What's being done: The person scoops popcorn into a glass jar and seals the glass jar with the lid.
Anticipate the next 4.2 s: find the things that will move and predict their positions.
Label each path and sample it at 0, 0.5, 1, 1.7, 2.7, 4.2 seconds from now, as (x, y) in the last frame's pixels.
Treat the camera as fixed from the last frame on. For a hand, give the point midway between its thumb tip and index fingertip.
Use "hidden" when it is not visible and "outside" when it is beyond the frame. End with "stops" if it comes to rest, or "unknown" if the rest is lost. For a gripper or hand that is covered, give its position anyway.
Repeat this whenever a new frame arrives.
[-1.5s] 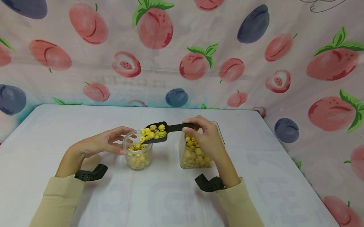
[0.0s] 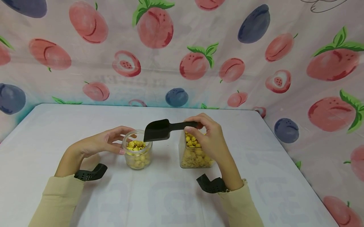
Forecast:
black plastic scoop: (168, 128) (176, 123) (186, 118) (202, 113) (225, 114) (213, 129)
left hand: (132, 141) (132, 141) (133, 139) (150, 132) (185, 139) unknown
right hand: (186, 126) (196, 121) (207, 117) (225, 114) (245, 109) (211, 116)

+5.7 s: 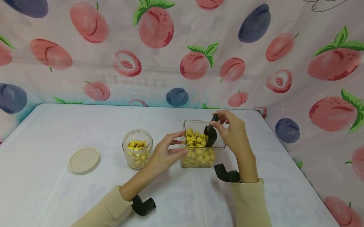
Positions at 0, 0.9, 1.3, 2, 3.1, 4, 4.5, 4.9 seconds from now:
right hand: (213, 119) (225, 114) (220, 118) (224, 130) (219, 131) (219, 133) (220, 133) (220, 130)

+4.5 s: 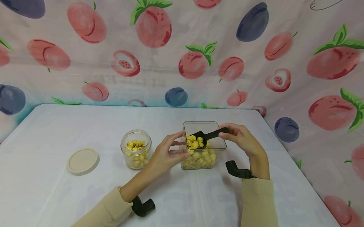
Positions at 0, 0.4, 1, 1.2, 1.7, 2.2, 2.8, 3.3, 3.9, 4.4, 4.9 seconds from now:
black plastic scoop: (206, 136) (206, 135) (207, 129) (207, 130) (209, 137) (210, 134) (211, 135) (211, 132) (212, 130) (210, 129) (212, 124)
right hand: (219, 132) (219, 129) (222, 126) (222, 127) (224, 132) (225, 129) (226, 129) (226, 128) (229, 126) (227, 125) (230, 122)

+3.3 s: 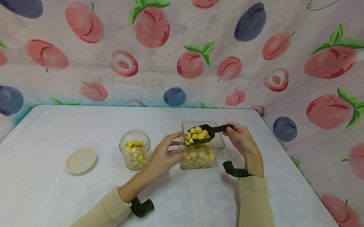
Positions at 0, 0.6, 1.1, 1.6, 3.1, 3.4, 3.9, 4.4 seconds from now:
black plastic scoop: (209, 132) (211, 130) (209, 129) (211, 124) (191, 115) (186, 117) (179, 119) (173, 122)
right hand: (224, 127) (227, 126) (225, 124) (228, 122) (214, 113) (208, 114) (201, 116) (193, 119)

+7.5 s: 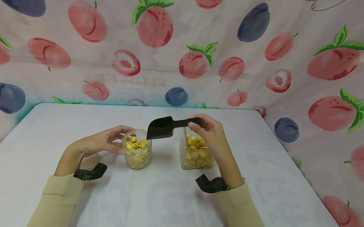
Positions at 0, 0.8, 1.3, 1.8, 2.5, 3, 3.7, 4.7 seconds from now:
black plastic scoop: (172, 125) (185, 117) (194, 114) (202, 112) (217, 114) (223, 120) (221, 127) (213, 139)
left hand: (132, 141) (131, 139) (128, 138) (133, 121) (155, 123) (178, 136) (185, 142) (187, 142)
right hand: (190, 122) (204, 114) (216, 113) (223, 111) (238, 110) (239, 107) (228, 108) (211, 127)

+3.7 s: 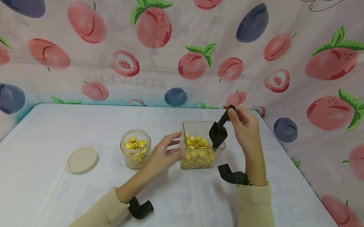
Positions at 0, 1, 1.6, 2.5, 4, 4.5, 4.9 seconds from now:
black plastic scoop: (221, 127) (213, 140) (209, 148) (205, 144) (206, 144) (207, 142) (208, 140)
right hand: (228, 109) (211, 128) (206, 138) (213, 132) (222, 133) (222, 133) (225, 131)

